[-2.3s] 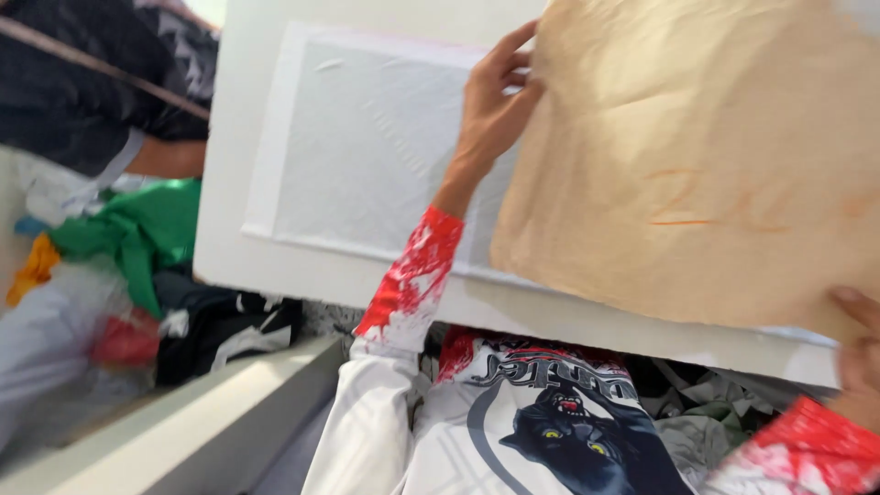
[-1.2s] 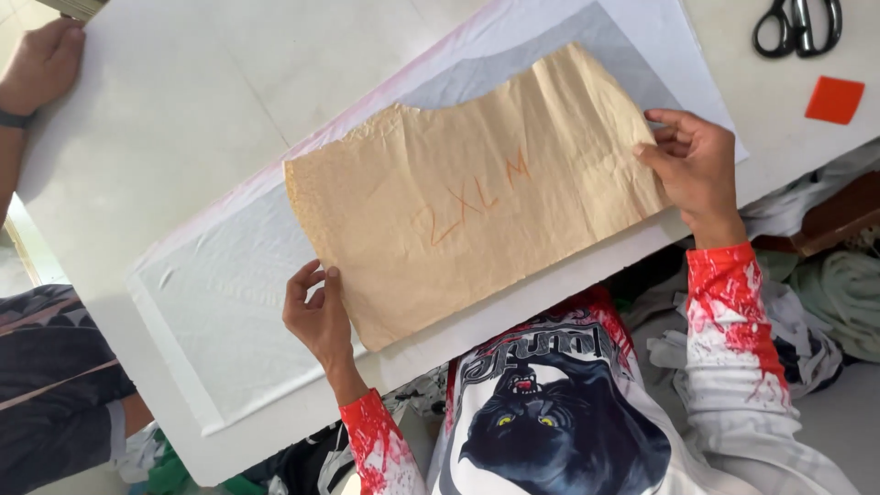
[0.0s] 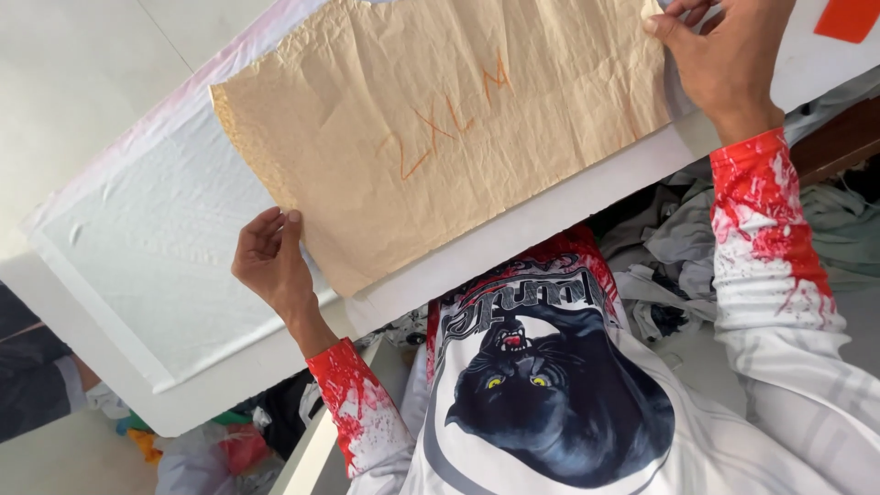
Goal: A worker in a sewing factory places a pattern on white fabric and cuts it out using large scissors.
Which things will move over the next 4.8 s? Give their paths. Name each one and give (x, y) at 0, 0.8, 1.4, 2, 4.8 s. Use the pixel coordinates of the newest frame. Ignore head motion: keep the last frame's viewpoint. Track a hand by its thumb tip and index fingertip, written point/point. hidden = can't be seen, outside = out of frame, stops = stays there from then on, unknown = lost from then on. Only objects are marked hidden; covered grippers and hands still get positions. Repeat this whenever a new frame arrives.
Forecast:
left hand: (293, 212)/(279, 211) (296, 215)/(281, 214) (295, 221)/(281, 220) (296, 222)/(282, 220) (275, 238)/(255, 236)
right hand: (646, 8)/(673, 8) (649, 12)/outside (627, 77)/(644, 58) (627, 85)/(641, 63) (671, 57)/(687, 35)

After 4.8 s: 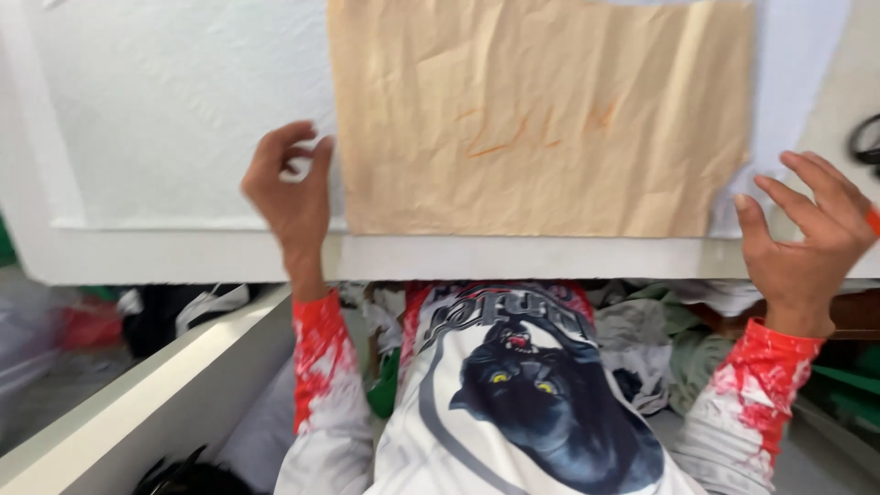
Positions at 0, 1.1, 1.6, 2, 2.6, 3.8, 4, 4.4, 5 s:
black ring weight: hidden (572, 76) (516, 119) stops
orange tailor's chalk: (875, 221) (875, 221) (875, 221) (875, 221) (861, 223) (673, 257) (670, 256) (784, 326) (776, 177)
left hand: (323, 141)/(309, 129) (439, 325)/(445, 311) (402, 333)/(402, 323) (391, 315)/(397, 315) (647, 235)/(651, 226) (672, 211)/(684, 195) (670, 209)/(682, 195) (661, 210)/(679, 196) (704, 172)/(745, 157)
right hand: (740, 183)/(759, 173) (547, 125)/(563, 27) (499, 163)/(508, 72) (736, 195)/(799, 156) (848, 223)/outside (667, 247)/(682, 283) (665, 243)/(674, 267) (785, 333)/(775, 360) (777, 174)/(780, 175)

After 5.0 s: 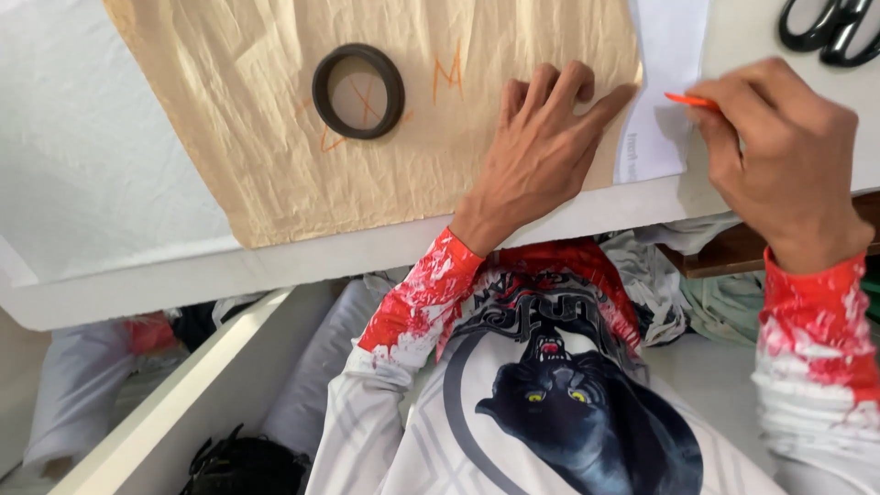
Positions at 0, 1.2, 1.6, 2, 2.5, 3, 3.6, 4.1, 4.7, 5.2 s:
orange tailor's chalk: (692, 100) (751, 72) (772, 177) (738, 200) (653, 148) (639, 126) (653, 149) (625, 154) (612, 152) (622, 162)
left hand: (586, 117)/(628, 90) (567, 118)/(627, 81) (569, 124)/(628, 90) (586, 101)/(585, 89) (606, 96)/(602, 90) (594, 91)/(593, 95) (583, 83)/(579, 96) (565, 109)/(553, 126) (560, 110)/(547, 129) (556, 112)/(548, 127)
right hand: (690, 97)/(697, 96) (752, 73)/(764, 116) (758, 166)/(769, 178) (732, 197)/(718, 190) (653, 144)/(670, 120) (640, 124)/(661, 96) (656, 136)/(682, 114) (631, 146)/(647, 124) (600, 151)/(624, 125) (624, 160)/(649, 132)

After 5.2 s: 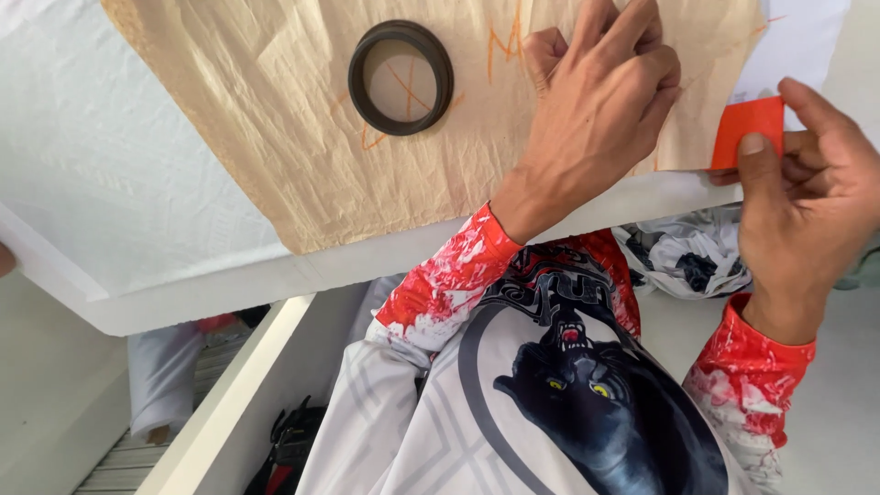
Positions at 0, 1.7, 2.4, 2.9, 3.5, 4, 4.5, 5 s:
orange tailor's chalk: (748, 133) outside outside outside hidden hidden hidden hidden
large black scissors: outside outside outside (813, 210) (652, 259) (644, 255) (639, 261) (623, 253)
left hand: (664, 79)/(650, 99) (809, 129)/(704, 110) (401, 255)/(382, 267) (481, 194)/(464, 189) (481, 247)/(468, 258) (490, 247)/(468, 253) stops
right hand: (752, 131)/(787, 90) outside outside (788, 318)/(840, 267) (645, 344)/(673, 290) (640, 344)/(667, 289) (632, 341)/(664, 289) (613, 340)/(649, 287)

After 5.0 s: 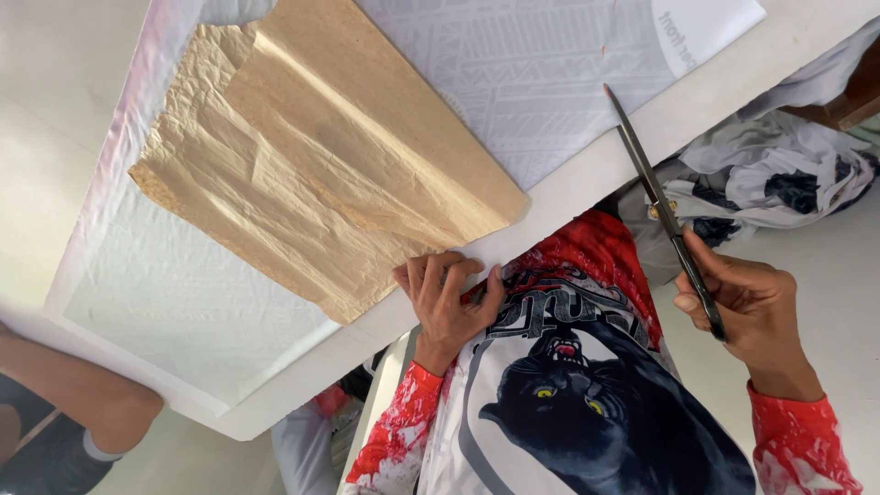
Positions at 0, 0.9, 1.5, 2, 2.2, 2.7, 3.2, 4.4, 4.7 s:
large black scissors: (661, 210) (651, 205) (626, 204) (613, 203) (608, 193) (597, 181) (585, 166) (563, 134) (560, 126)
left hand: (498, 262)/(478, 271) (498, 256)/(480, 270) (491, 271)/(481, 274) (483, 274)/(473, 277) (479, 274)/(474, 278) stops
right hand: (675, 306)/(691, 238) (658, 302)/(678, 231) (617, 295)/(646, 236) (600, 296)/(631, 240) (590, 282)/(621, 229) (567, 271)/(603, 214) (549, 261)/(588, 205) (517, 228)/(559, 176) (508, 219)/(554, 170)

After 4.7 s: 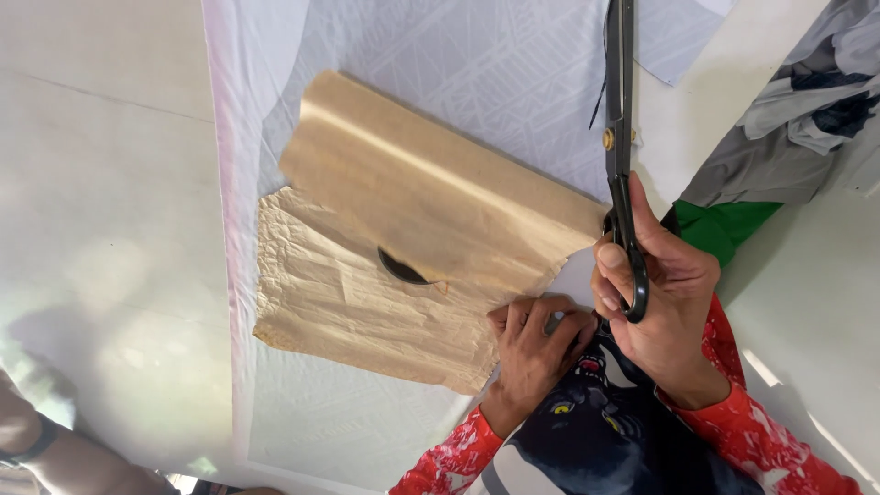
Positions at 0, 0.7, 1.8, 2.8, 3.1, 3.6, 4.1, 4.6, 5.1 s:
brown paper pattern: (413, 241) (413, 241) (413, 241) (419, 263) (419, 247) (428, 214) stops
large black scissors: (617, 140) (607, 128) (632, 63) outside outside outside stops
left hand: (591, 313)/(583, 323) (588, 319)/(583, 322) (593, 323)/(590, 331) (554, 252)/(531, 273) (682, 165)/(619, 173) (578, 314)/(565, 313) (543, 101)/(502, 93) (525, 4)/(467, 4) outside
right hand: (602, 251)/(629, 178) (596, 242)/(623, 171) (602, 177)/(623, 105) outside outside outside outside outside outside

